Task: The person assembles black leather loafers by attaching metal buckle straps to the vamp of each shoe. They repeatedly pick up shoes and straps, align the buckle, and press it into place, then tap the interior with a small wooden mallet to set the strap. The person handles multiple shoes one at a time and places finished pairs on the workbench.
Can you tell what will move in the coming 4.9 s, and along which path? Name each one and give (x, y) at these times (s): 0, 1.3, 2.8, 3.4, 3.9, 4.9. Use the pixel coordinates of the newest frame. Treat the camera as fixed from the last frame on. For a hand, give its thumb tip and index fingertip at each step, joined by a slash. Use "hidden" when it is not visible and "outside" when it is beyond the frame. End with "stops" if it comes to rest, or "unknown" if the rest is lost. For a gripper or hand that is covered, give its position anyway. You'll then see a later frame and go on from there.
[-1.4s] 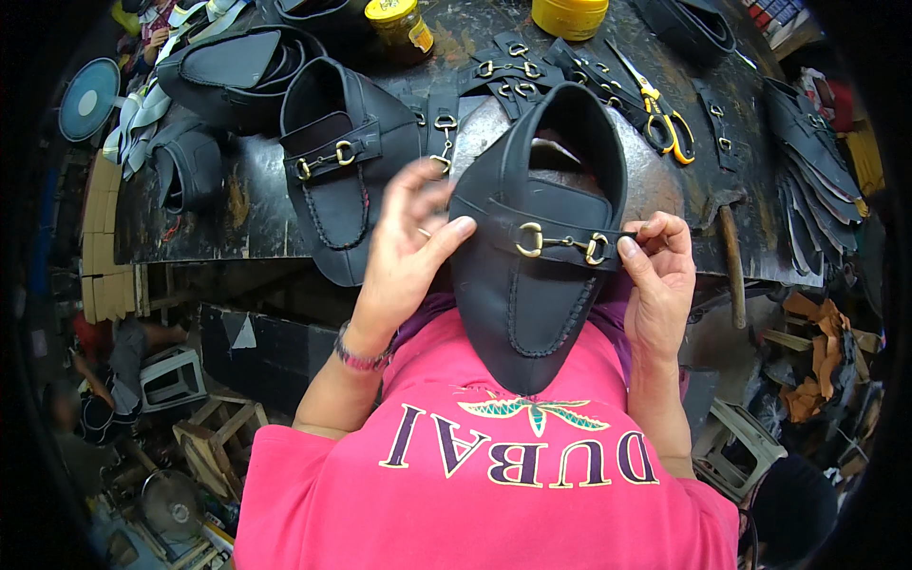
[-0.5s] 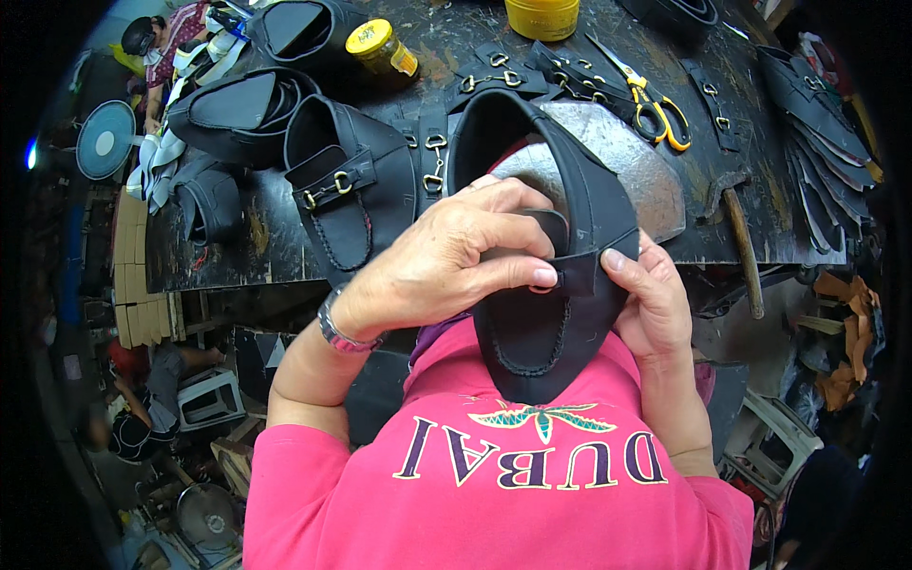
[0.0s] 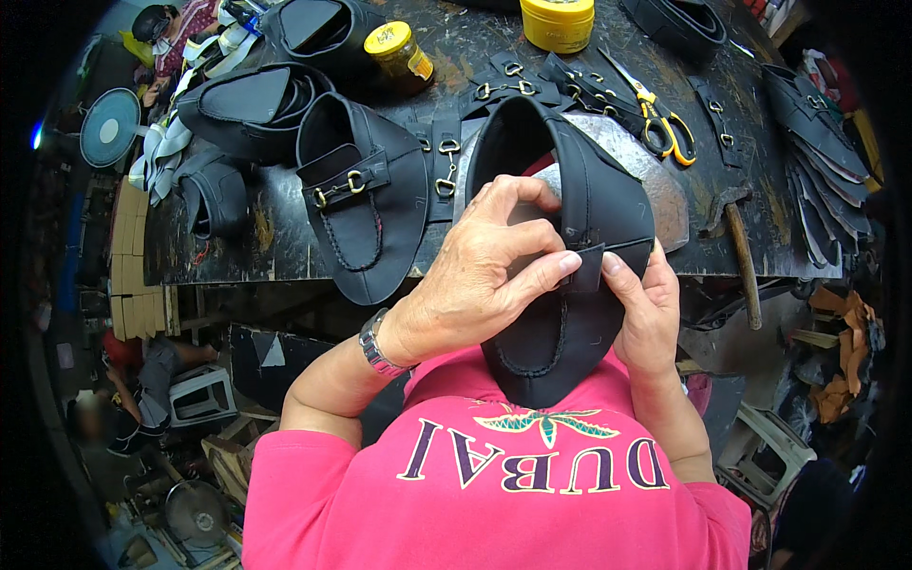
black leather loafer upper: (567, 242) (570, 256) (568, 260) (550, 249) (551, 254) (552, 265)
black strap with gold buckle: (577, 271) (566, 250) (559, 243) (546, 263) (553, 270) (554, 263)
left hand: (570, 269)/(554, 261) (568, 233)/(534, 236) (572, 232)/(544, 229) (476, 256)/(441, 184) (482, 253)/(500, 218) (491, 237)/(498, 218)
right hand: (608, 257)/(605, 217) (617, 245)/(600, 214) (587, 251)/(586, 220) (614, 257)/(604, 219) (624, 262)/(617, 215) (615, 260)/(608, 218)

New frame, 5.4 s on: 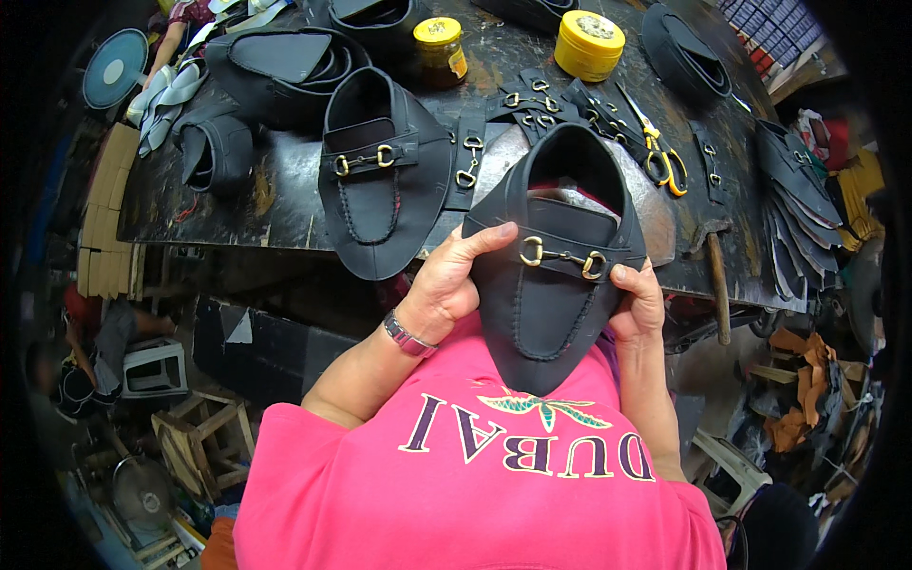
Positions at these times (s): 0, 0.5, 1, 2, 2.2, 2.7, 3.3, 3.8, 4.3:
black leather loafer upper: (556, 256) (553, 254) (590, 222) (568, 184) (572, 181) (557, 182) (565, 185) (559, 179) (574, 179)
wooden-handled hammer: (717, 265) (717, 265) (717, 265) (707, 250) (728, 265) (652, 207) (702, 205) (604, 222) (601, 233)
black strap with gold buckle: (561, 258) (561, 248) (582, 227) hidden hidden hidden hidden hidden hidden
left hand: (510, 225)/(517, 211) (502, 212)/(518, 204) (512, 182)/(537, 171) (499, 160)/(511, 152) (497, 155)/(510, 150) (502, 151)/(514, 152) (504, 148)/(518, 149) stops
right hand: (612, 273)/(605, 228) (611, 266)/(606, 225) (641, 254)/(654, 207) (693, 277)/(705, 244) (726, 276)/(739, 249) (619, 257)/(623, 219) (652, 251)/(664, 215) (617, 253)/(623, 210) (601, 262)/(609, 220)

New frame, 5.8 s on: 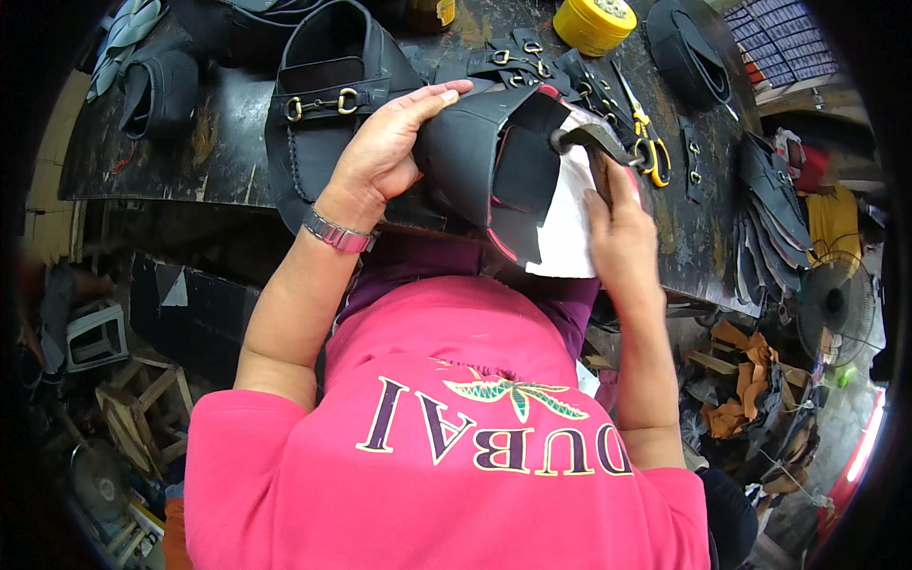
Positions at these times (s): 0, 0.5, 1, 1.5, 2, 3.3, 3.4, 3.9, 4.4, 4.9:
black leather loafer upper: (520, 174) (541, 178) (641, 138) (569, 197) (559, 219) (556, 234) (553, 234) (533, 220) (536, 201) (525, 191)
wooden-handled hammer: (598, 160) (680, 193) (692, 233) (701, 276) stops
black strap with gold buckle: hidden hidden hidden (585, 204) (576, 228) (581, 253) (577, 237) (541, 208) (547, 179) (539, 175)
left hand: (448, 89)/(473, 86) (448, 88)/(480, 85) (586, 63)/(580, 28) (543, 154)/(557, 141) (533, 175)/(546, 161) (576, 246)/(588, 227) (573, 233)/(588, 211) (585, 144)/(597, 117) (294, 85)/(282, 52) (296, 110)/(275, 69)
right hand: (601, 201)/(606, 160) (668, 233)/(682, 204) (641, 233)/(661, 186) (667, 219)/(716, 196) (611, 226)/(617, 214) (607, 226)/(598, 208) (602, 224)/(596, 203) (596, 231)/(591, 199) (599, 212)/(591, 177) (596, 204)/(582, 174)

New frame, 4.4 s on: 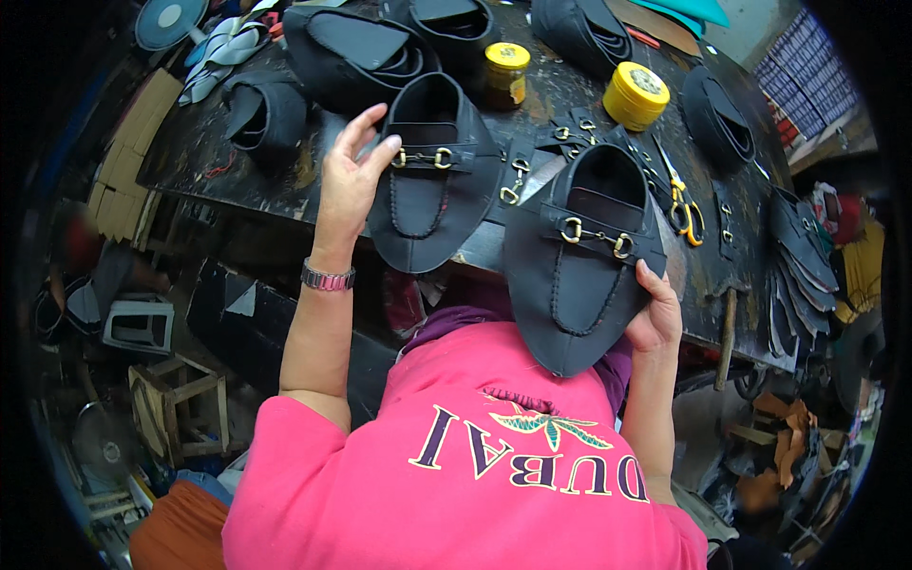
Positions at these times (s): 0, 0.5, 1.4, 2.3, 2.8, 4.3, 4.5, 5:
black leather loafer upper: (587, 256) (583, 250) (630, 222) (557, 205) (533, 219) (338, 166) (330, 173) (357, 170)
black leather loafer upper: (432, 171) (438, 170) (463, 156) (484, 298) (464, 311) (333, 256) (337, 248) (392, 229)
black strap with gold buckle: (597, 238) (592, 236) (667, 236) (571, 197) (544, 206) (321, 123) (327, 139) (327, 162)
left hand: (402, 138)/(391, 109) (397, 159)/(376, 122) (406, 143)/(428, 129) (500, 209)/(514, 176) (466, 205)/(480, 178) (312, 150)/(319, 136) (310, 162)/(313, 150) (304, 183)/(296, 162)
right hand: (639, 265)/(634, 236) (637, 259)/(626, 234) (724, 243)/(685, 200) (616, 255)/(626, 252) (604, 215)/(630, 157) (392, 141)/(323, 122) (381, 146)/(327, 117) (725, 147)/(733, 137)

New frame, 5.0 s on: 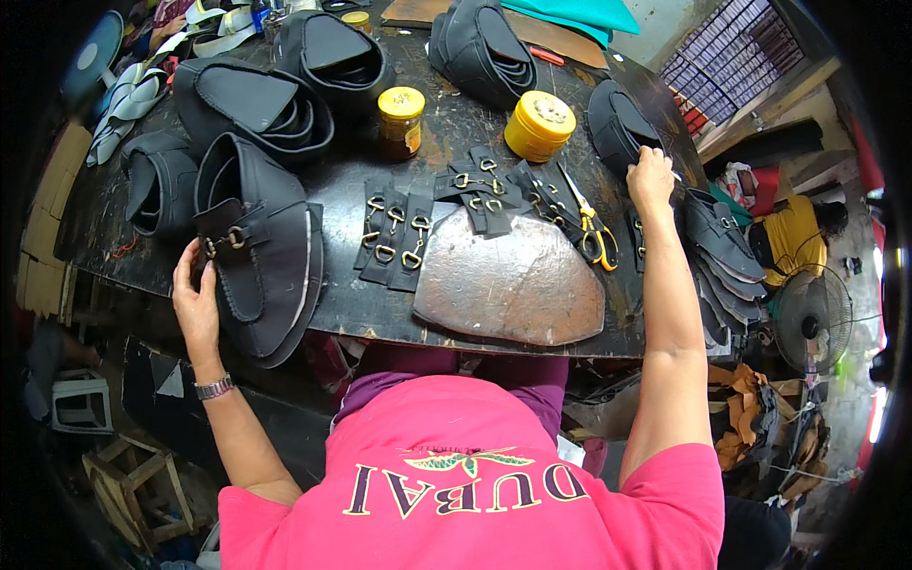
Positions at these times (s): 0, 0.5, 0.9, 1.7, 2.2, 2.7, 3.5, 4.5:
black leather loafer upper: (621, 123) (625, 124) (661, 134) (521, 316) (517, 315) (519, 314) (545, 317) (547, 319)
black strap with gold buckle: (638, 239) (638, 239) (638, 239) (638, 239) (639, 227) (635, 234) (596, 337) (574, 341)
black strap with gold buckle: hidden hidden hidden hidden (648, 242) (625, 273) stops
left hand: (207, 262)/(196, 239) (192, 260)/(182, 235) (337, 223)/(410, 220) (489, 317)/(497, 287) (462, 282)/(491, 280) (456, 272)/(494, 273) (517, 274)/(550, 280) (532, 304)/(551, 293)
right hand: (635, 161)/(643, 150) (642, 161)/(641, 153) (680, 193)/(689, 174) (634, 231)/(643, 227) (639, 233)/(645, 226) (635, 221)/(641, 222) (611, 318)/(621, 290) (567, 339)/(589, 331)

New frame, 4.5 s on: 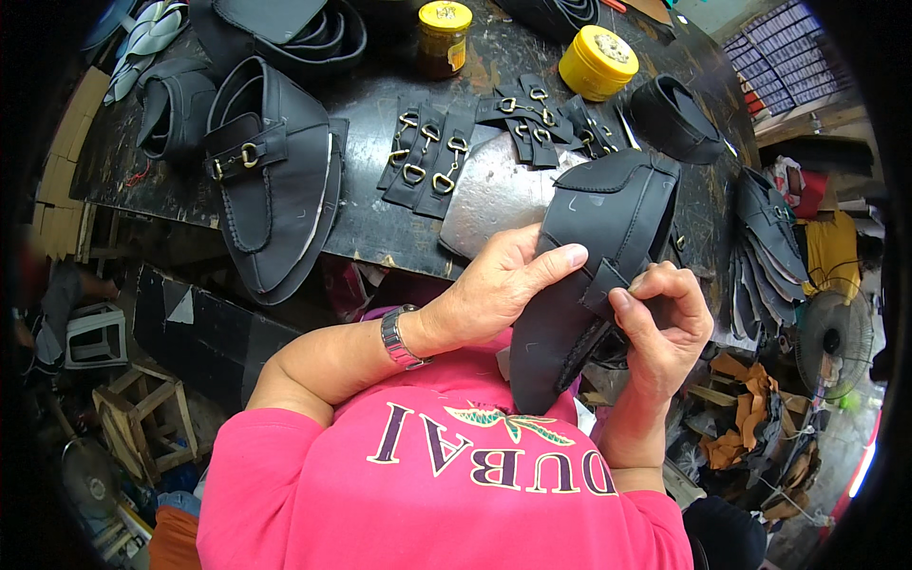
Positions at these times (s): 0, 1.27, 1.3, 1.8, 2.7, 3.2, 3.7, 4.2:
black leather loafer upper: (591, 271) (585, 279) (585, 274) (575, 279) (563, 278) (561, 282) (556, 284) (553, 283)
black strap with gold buckle: (624, 302) (601, 303) (600, 298) (591, 295) (585, 273) (586, 285) (590, 296) (581, 295)
left hand: (578, 250)/(599, 241) (571, 249)/(589, 246) (570, 248)/(588, 245) (571, 259)/(580, 245) (563, 236)/(575, 231) (557, 240)/(569, 229) (543, 270)/(560, 248) (535, 263)/(544, 242)
right hand: (610, 298)/(636, 293) (598, 292)/(605, 271) (597, 292)/(604, 270) (585, 298)/(594, 264) (591, 287)/(587, 264) (581, 309)/(564, 277) (597, 304)/(621, 266) (617, 312)/(645, 277)

